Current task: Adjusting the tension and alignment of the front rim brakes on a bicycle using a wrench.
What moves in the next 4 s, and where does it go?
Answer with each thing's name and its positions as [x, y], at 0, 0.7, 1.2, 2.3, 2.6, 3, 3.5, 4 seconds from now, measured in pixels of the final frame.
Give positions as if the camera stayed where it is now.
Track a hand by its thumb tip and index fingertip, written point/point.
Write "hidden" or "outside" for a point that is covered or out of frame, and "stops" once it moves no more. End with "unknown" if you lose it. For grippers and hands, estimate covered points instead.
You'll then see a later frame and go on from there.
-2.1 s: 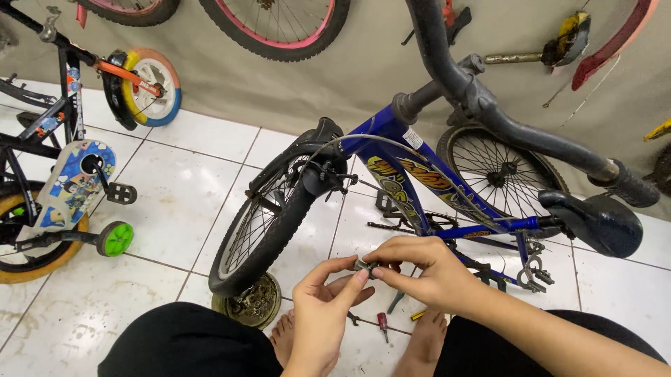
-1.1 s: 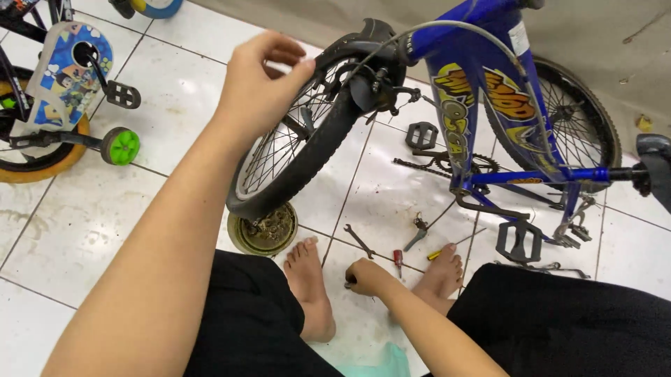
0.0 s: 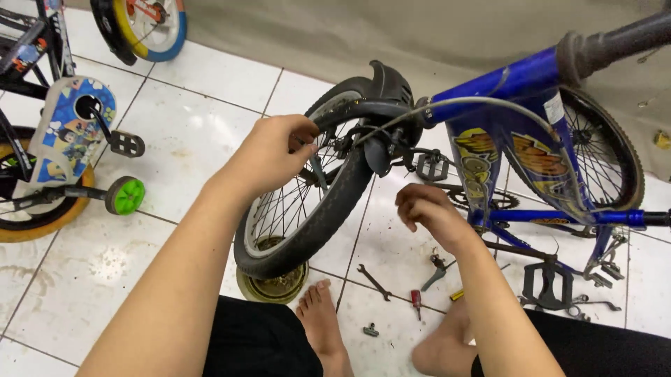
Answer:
metal open-end wrench: [373, 282] [373, 282] [373, 282] [373, 282] [373, 282] [373, 282] [359, 282] [347, 239]
left hand: [312, 148]/[318, 129] [326, 140]/[329, 134] [326, 144]/[336, 137] [335, 137]/[332, 154] [335, 129]/[329, 158] [332, 133]/[318, 163] [289, 122]/[282, 133] [301, 151]/[309, 140]
right hand: [409, 211]/[395, 207] [359, 197]/[348, 178] [367, 167]/[346, 155] [335, 168]/[336, 157] [334, 171]/[336, 159] [363, 220]/[353, 233] [361, 284]/[367, 285] [363, 241]/[354, 234]

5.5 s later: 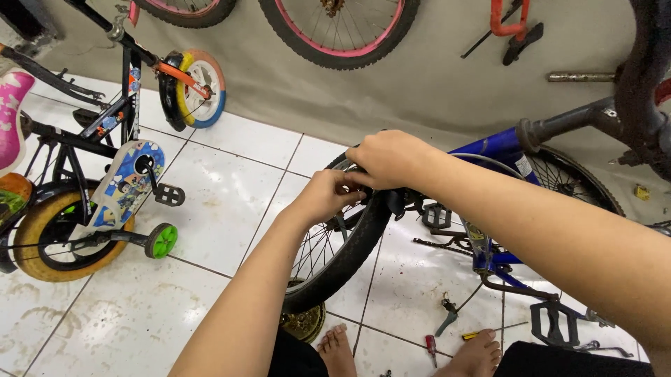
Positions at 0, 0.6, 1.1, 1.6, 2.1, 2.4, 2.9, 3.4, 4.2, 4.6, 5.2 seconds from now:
metal open-end wrench: hidden [349, 153] [372, 224] [396, 295] [419, 365] [430, 366] [403, 223] [360, 200] hidden hidden [386, 136]
left hand: [363, 197]/[365, 186] [362, 197]/[361, 190] [354, 199]/[357, 188] [359, 195]/[362, 190] [369, 193]/[365, 198] [364, 189]/[360, 199] [344, 181]/[347, 191] [348, 200]/[358, 187] [360, 205]/[367, 185] [359, 200]/[364, 185] [359, 195]/[365, 188]
right hand: [352, 173]/[358, 160] [342, 157]/[356, 158] [356, 156]/[380, 150] [367, 221]/[392, 213] [420, 361]/[449, 353] [431, 359]/[461, 354] [410, 236]/[400, 222] [390, 216]/[377, 206] [369, 191]/[374, 192] [367, 165]/[375, 145] [390, 141]/[406, 142]

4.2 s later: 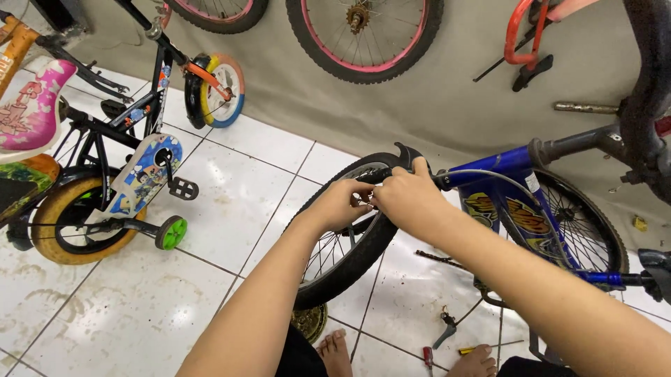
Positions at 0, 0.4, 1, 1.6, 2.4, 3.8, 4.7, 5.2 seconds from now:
metal open-end wrench: hidden hidden [407, 144] [460, 358] [409, 315] [399, 335] stops
left hand: [371, 211]/[379, 192] [370, 206]/[375, 192] [371, 201]/[376, 194] [374, 199]/[373, 201] [377, 190]/[365, 209] [375, 199]/[370, 202] [369, 203]/[375, 198] [370, 195]/[366, 197]
right hand: [381, 198]/[386, 199] [380, 173]/[389, 155] [406, 151]/[421, 154] [455, 339]/[479, 344] [413, 311]/[424, 318] [378, 289]/[381, 303] [383, 241]/[378, 229] [381, 250]/[382, 254]

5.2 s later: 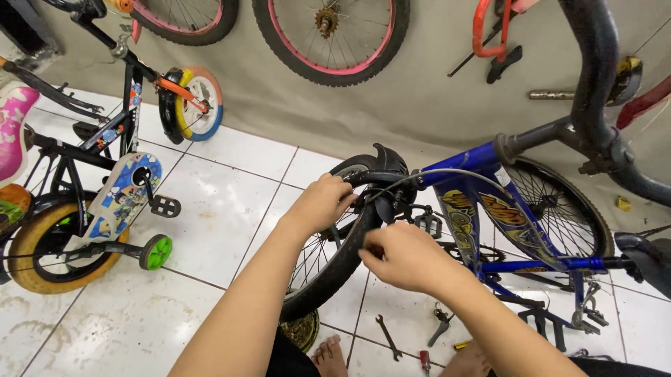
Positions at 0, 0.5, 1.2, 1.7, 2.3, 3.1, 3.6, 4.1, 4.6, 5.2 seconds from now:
left hand: [352, 198]/[349, 200] [339, 198]/[340, 196] [355, 206]/[356, 205] [351, 205]/[353, 205] [351, 205]/[352, 209] [330, 213]/[343, 215] [351, 205]/[351, 209] [353, 204]/[353, 208] [351, 198]/[350, 208] [351, 202]/[356, 203]
right hand: [364, 252]/[366, 257] [371, 257]/[363, 262] [372, 262]/[365, 267] [373, 263]/[365, 267] [371, 264]/[365, 268] [374, 263]/[368, 266] [378, 259]/[371, 263] [374, 263]/[367, 267] [377, 260]/[370, 263] [377, 258]/[370, 261]

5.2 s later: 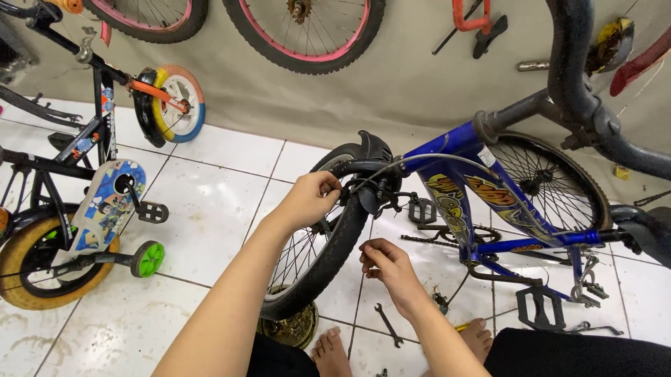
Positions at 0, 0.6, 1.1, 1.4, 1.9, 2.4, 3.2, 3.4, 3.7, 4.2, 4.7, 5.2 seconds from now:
left hand: [335, 193]/[341, 194] [337, 194]/[337, 196] [334, 193]/[337, 195] [334, 196]/[329, 197] [314, 210]/[330, 203] [334, 196]/[338, 196] [311, 207]/[329, 200] [330, 199]/[331, 201] [335, 199]/[330, 200] [329, 200]/[325, 209] [331, 197]/[324, 203] [331, 198]/[326, 199]
right hand: [366, 248]/[360, 251] [366, 249]/[360, 253] [368, 249]/[362, 253] [367, 249]/[360, 253] [368, 250]/[362, 254] [372, 248]/[366, 252] [381, 241]/[374, 241] [381, 239]/[374, 241] [377, 242]/[370, 244] [381, 241]/[374, 241] [378, 241]/[370, 241] [375, 244]/[368, 245]

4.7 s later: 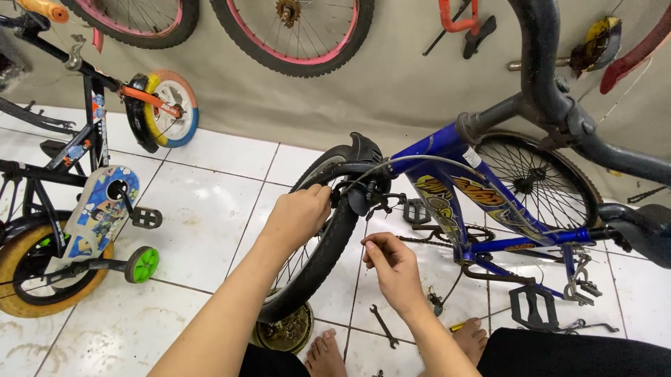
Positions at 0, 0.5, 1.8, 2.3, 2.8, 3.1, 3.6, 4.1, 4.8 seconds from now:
small metal nut: hidden hidden [374, 237] [365, 237] [334, 185] [329, 208] [336, 196] [337, 198] [331, 202]
left hand: [323, 201]/[317, 206] [324, 202]/[319, 203] [356, 233]/[380, 233] [351, 209]/[381, 211] [337, 190]/[333, 194] [325, 217]/[322, 212] [342, 196]/[332, 206] [340, 199]/[336, 205] [328, 211]/[326, 209]
right hand: [371, 244]/[363, 244] [368, 247]/[361, 248] [373, 245]/[374, 237] [368, 252]/[370, 228] [404, 226]/[391, 224] [395, 228]/[383, 228] [392, 228]/[381, 228] [378, 235]/[370, 232] [386, 235]/[376, 233]

